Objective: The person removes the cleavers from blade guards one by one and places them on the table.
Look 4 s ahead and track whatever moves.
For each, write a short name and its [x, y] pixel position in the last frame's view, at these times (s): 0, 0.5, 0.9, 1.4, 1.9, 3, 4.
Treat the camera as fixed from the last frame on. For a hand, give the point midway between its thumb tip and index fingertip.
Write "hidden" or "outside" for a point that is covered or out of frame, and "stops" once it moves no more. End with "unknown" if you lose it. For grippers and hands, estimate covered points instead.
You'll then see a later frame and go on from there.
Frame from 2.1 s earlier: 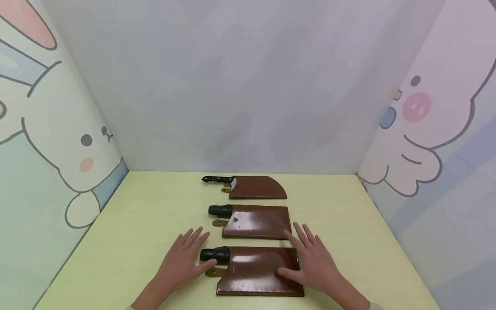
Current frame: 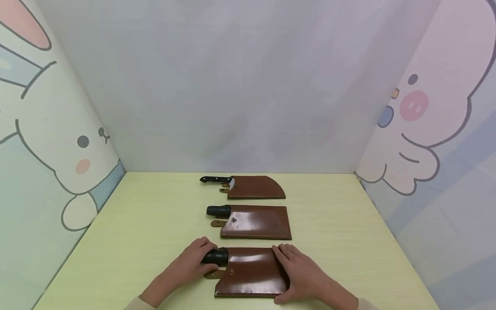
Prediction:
large rectangular brown leather sheath: [258, 272] [259, 268] [258, 266] [257, 262] [257, 262] [260, 262] [268, 265]
left hand: [217, 264] [219, 261] [217, 259] [215, 254] [214, 254] [210, 252] [198, 252]
right hand: [273, 275] [276, 272] [276, 270] [275, 267] [274, 267] [279, 266] [288, 269]

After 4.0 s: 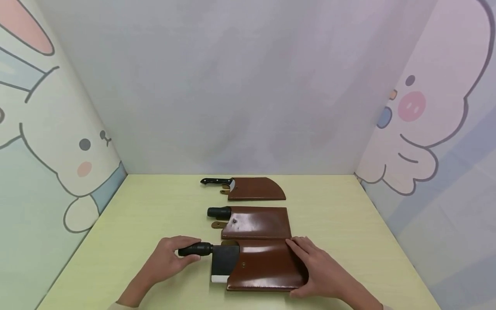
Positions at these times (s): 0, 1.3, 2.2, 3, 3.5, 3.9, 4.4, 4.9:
large black-bladed cleaver: [219, 257] [215, 260] [210, 259] [200, 264] [199, 269] stops
large rectangular brown leather sheath: [269, 265] [277, 267] [286, 266] [296, 268] [303, 271] stops
left hand: [199, 253] [189, 253] [176, 251] [161, 258] [162, 261] [163, 265] [164, 264] [171, 253]
right hand: [289, 269] [296, 272] [305, 269] [315, 274] [323, 277] [325, 277] [324, 277] [320, 267]

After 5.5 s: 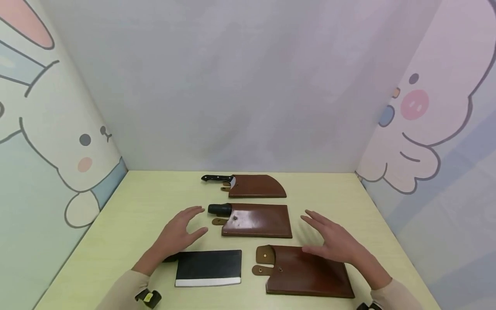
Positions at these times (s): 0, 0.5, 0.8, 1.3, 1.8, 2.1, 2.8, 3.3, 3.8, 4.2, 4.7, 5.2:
left hand: [203, 222] [218, 212] [220, 211] [222, 213] [222, 213] [221, 214] [221, 212] [221, 210] [221, 210] [222, 210] [220, 211] [214, 210]
right hand: [304, 235] [284, 223] [278, 223] [273, 224] [273, 225] [273, 225] [276, 221] [279, 219] [280, 219] [280, 219] [280, 219] [283, 222]

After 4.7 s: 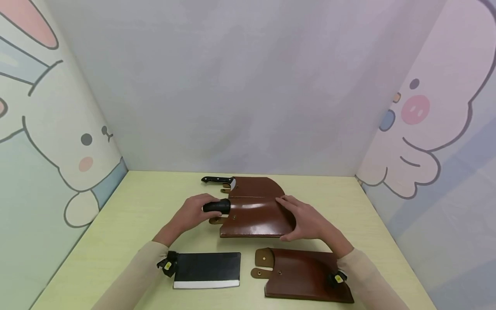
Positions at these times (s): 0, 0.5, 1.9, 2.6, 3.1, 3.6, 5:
black-bladed cleaver: [219, 206] [220, 208] [224, 216] [224, 217] [221, 219] [221, 219] [217, 216]
rectangular brown leather sheath: [258, 217] [262, 220] [264, 221] [267, 220] [268, 221] [267, 221] [274, 219]
left hand: [219, 212] [214, 211] [206, 212] [203, 213] [198, 213] [198, 214] [189, 210]
right hand: [279, 221] [282, 224] [284, 225] [286, 224] [287, 225] [287, 224] [294, 223]

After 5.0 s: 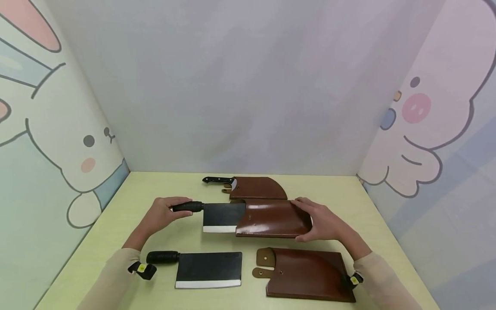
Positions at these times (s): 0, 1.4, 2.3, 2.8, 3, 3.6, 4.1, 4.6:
black-bladed cleaver: [218, 216] [207, 219] [207, 223] stops
rectangular brown leather sheath: [274, 219] [296, 219] [297, 224] [297, 225] [298, 225] [293, 225] stops
left hand: [189, 210] [169, 213] [174, 215] [175, 216] [176, 217] [184, 195] [201, 180] [209, 178]
right hand: [295, 223] [316, 224] [318, 228] [318, 229] [319, 230] [310, 213] [288, 196] [273, 190]

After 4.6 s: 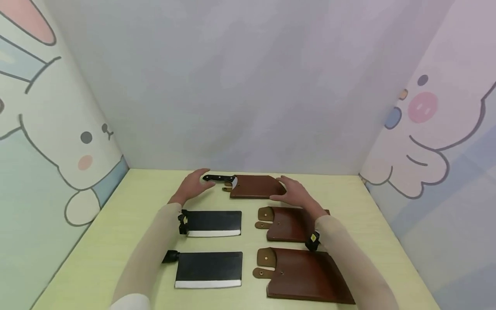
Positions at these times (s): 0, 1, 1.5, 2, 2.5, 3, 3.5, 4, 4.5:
right hand: [274, 189] [269, 191] [270, 191] [273, 189] [276, 191] [276, 194] [277, 197] stops

